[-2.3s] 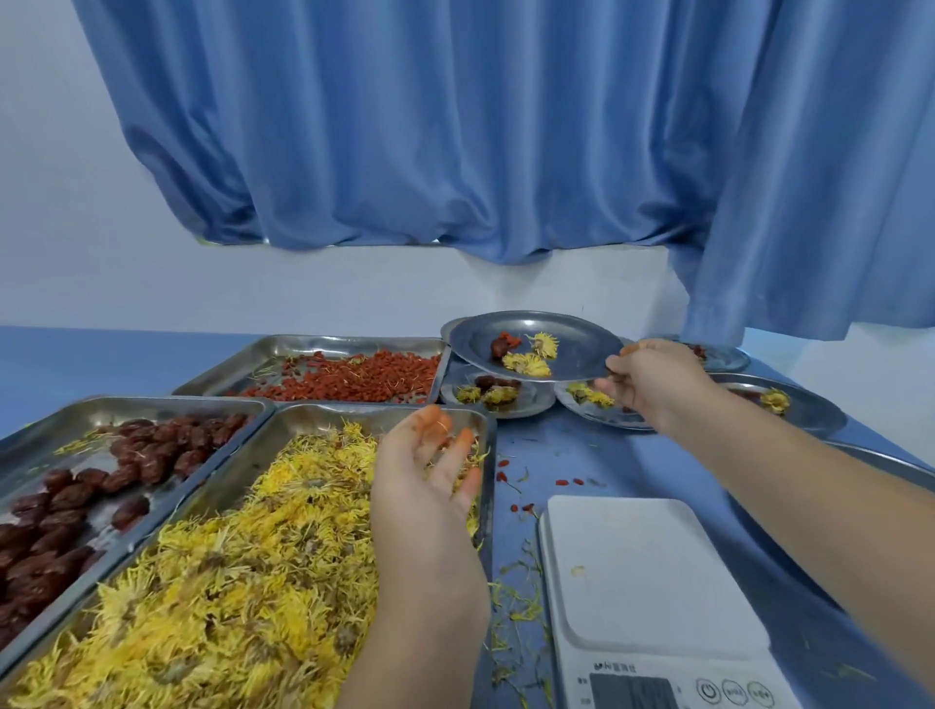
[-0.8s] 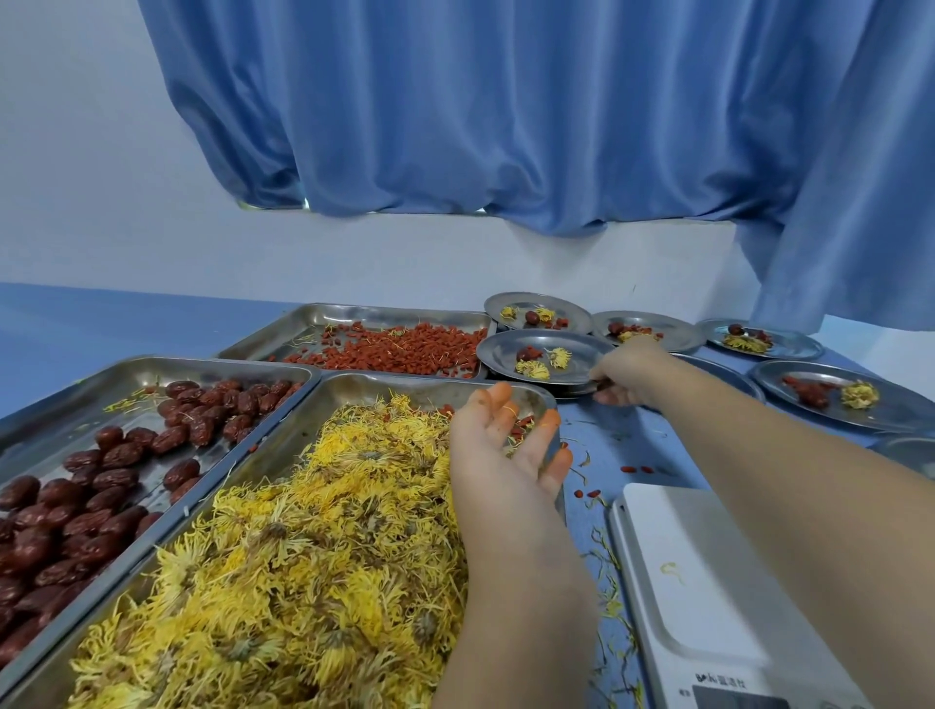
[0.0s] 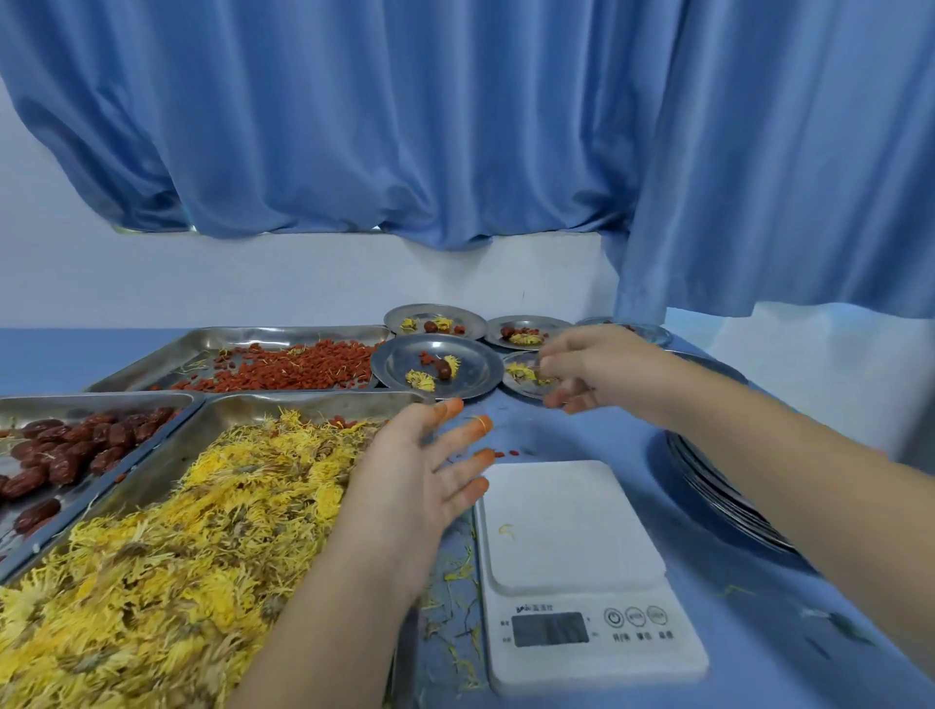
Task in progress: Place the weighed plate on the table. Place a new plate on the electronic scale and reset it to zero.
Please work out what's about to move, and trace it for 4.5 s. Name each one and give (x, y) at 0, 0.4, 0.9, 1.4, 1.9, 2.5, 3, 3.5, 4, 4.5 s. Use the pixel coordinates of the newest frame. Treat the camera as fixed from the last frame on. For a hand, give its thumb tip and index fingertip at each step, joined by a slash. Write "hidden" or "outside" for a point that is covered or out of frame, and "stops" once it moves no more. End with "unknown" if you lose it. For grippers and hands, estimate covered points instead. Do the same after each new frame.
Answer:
round steel plate: (767, 460) (767, 460) (767, 460) (794, 468) (787, 448) (581, 509) (581, 502) (593, 503) stops
left hand: (439, 404)/(469, 398) (461, 407)/(497, 410) (444, 398)/(484, 405) (452, 400)/(490, 407) (460, 406)/(493, 408) (401, 399)/(433, 388) (399, 398)/(432, 390) (408, 399)/(436, 393) (414, 402)/(443, 397) (428, 403)/(455, 401)
right hand: (541, 366)/(535, 366) (751, 466)/(735, 452) (782, 511)/(766, 501) (783, 519)/(764, 493) (822, 479)/(802, 478) (688, 562)/(685, 578) (647, 598)/(668, 582) (716, 643)/(685, 612) (670, 653)/(682, 655) (720, 562)/(721, 585)

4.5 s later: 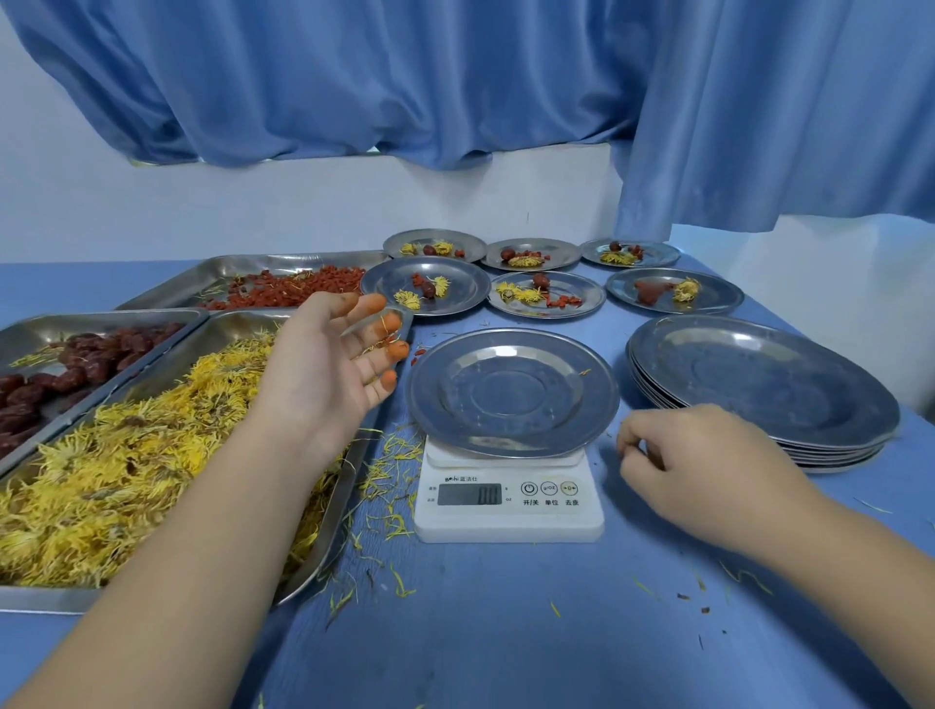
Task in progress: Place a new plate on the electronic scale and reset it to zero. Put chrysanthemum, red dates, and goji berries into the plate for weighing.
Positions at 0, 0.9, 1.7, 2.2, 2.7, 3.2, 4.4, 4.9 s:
dried yellow chrysanthemum: hidden hidden hidden (226, 301) (369, 302) (509, 375) stops
left hand: (358, 299)/(387, 298) (448, 350)/(457, 338) (243, 376)/(259, 356) (236, 286)/(241, 305) (374, 291)/(377, 314) (526, 313)/(521, 330) (57, 370)/(83, 372) (67, 409)/(89, 393)
right hand: (630, 445)/(628, 464) (538, 421)/(528, 446) (503, 455)/(496, 479) (506, 462)/(499, 485) (575, 403)/(551, 430) (591, 398)/(564, 421) (315, 439)/(308, 434) (301, 446)/(295, 457)

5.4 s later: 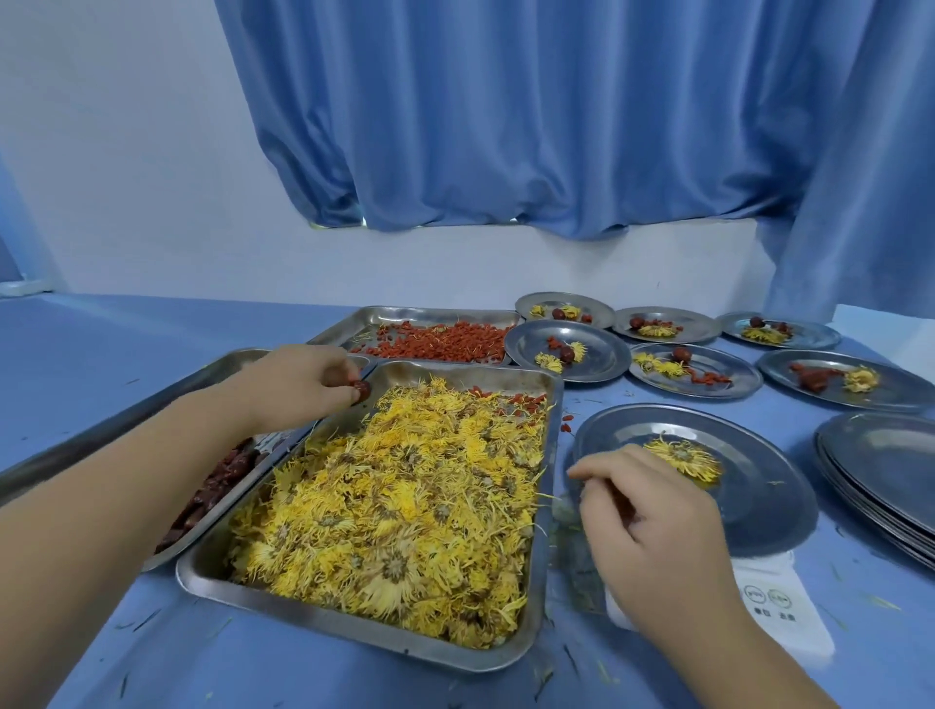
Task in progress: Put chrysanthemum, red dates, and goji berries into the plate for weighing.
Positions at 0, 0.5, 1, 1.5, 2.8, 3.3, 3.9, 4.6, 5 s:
dried red date: (359, 392) (623, 440) (676, 491) stops
pinch of goji berries: hidden hidden hidden hidden hidden hidden (472, 346) (493, 333) (620, 381)
left hand: (362, 393)/(367, 390) (630, 435)/(621, 435) (635, 414)/(625, 421) (476, 304)/(462, 325) (469, 358)/(487, 370) (465, 341)/(483, 341) (461, 333)/(481, 339) (501, 333)/(507, 328) (627, 376)/(651, 374)
right hand: (595, 477)/(564, 478) (789, 432)/(773, 404) (746, 425)/(736, 397) (663, 336)/(646, 331) (649, 357)/(641, 369) (649, 356)/(641, 366) (658, 348)/(644, 360) (674, 336)/(657, 346) (722, 293)/(706, 303)

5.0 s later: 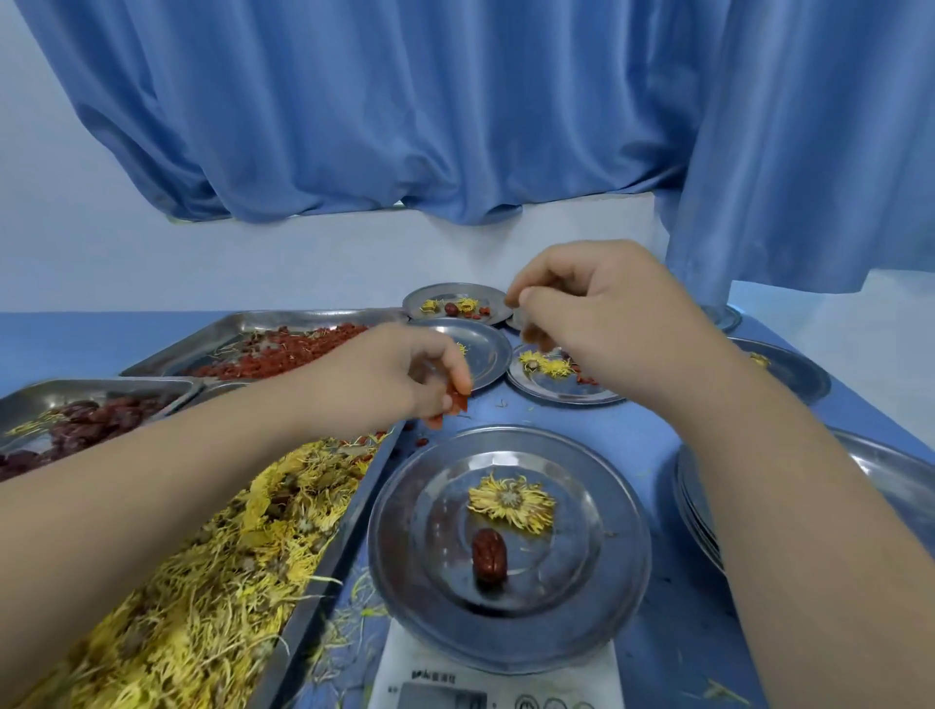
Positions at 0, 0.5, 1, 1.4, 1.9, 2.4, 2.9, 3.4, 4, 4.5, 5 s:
pinch of goji berries: (451, 402) (446, 447) (437, 452) (443, 470) (444, 500) (456, 520) stops
left hand: (448, 400)/(467, 399) (462, 459)/(486, 434) (430, 429)/(456, 415) (451, 465)/(456, 444) (424, 480)/(441, 446) (413, 430)/(443, 426) (430, 454)/(445, 414) (440, 468)/(452, 416) (416, 419)/(443, 395) (453, 482)/(429, 384) (449, 484)/(439, 385)
right hand: (525, 292)/(502, 309) (533, 288)/(504, 306) (527, 296)/(506, 313) (511, 352)/(507, 375) (493, 408)/(499, 425) (486, 422)/(487, 425) (579, 612)/(563, 607) (599, 599)/(578, 593) (598, 605)/(578, 596) (597, 612)/(573, 599) (601, 617)/(576, 606)

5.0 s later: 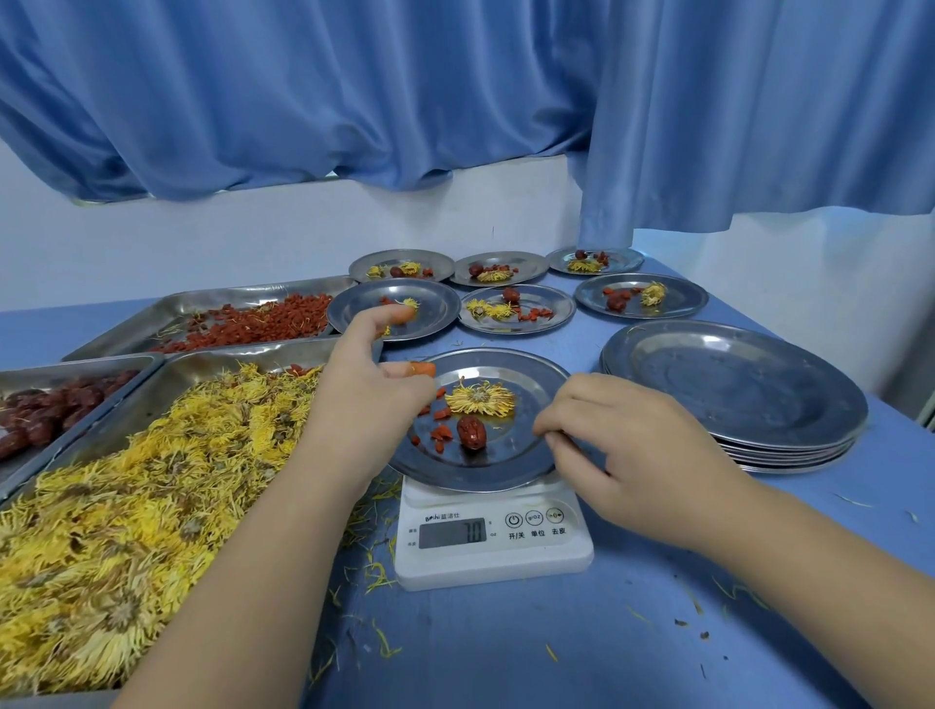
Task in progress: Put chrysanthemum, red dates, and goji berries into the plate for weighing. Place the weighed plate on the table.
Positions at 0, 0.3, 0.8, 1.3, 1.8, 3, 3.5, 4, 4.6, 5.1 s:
round steel plate: (478, 418) (478, 418) (478, 418) (479, 418) (486, 396) (512, 220) (499, 245) (489, 266) stops
dried yellow chrysanthemum: (479, 399) (479, 399) (479, 399) (479, 399) (486, 379) (518, 222) (505, 245) (493, 264) stops
dried red date: (472, 433) (472, 433) (472, 433) (472, 433) (476, 410) (498, 225) hidden hidden hidden hidden
pinch of goji berries: (437, 425) (437, 425) (437, 425) (437, 425) (446, 404) (482, 226) hidden hidden hidden hidden
left hand: (433, 380)/(417, 303) (451, 354)/(420, 300) (425, 350)/(420, 311) (375, 314)/(389, 310) (341, 305)/(361, 299) (379, 218)/(404, 202) (395, 220)/(426, 206) (397, 235)/(424, 218) (399, 229)/(423, 210) (491, 169)/(517, 154)
right hand: (557, 437)/(539, 438) (559, 435)/(541, 436) (563, 430)/(545, 434) (570, 432)/(575, 432) (573, 409)/(585, 400) (555, 234)/(555, 222) unknown

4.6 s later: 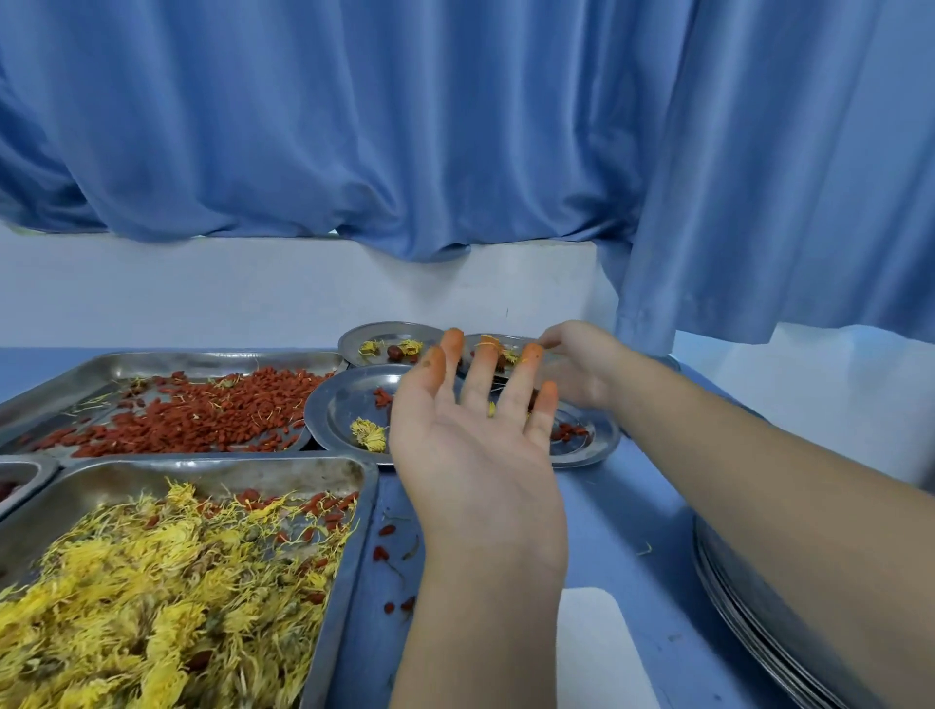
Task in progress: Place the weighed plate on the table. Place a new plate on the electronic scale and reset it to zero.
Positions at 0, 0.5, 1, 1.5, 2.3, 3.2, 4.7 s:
round steel plate: (804, 621) (804, 621) (804, 621) (871, 598) (728, 586) outside outside
left hand: (441, 350)/(474, 322) (649, 311)/(671, 283) (534, 652)/(595, 568) (412, 698)/(497, 599) outside/(424, 641) outside/(396, 617) outside/(429, 648)
right hand: (530, 350)/(523, 348) (841, 384)/(792, 369) (912, 687)/(863, 613) outside/(849, 654) outside outside outside

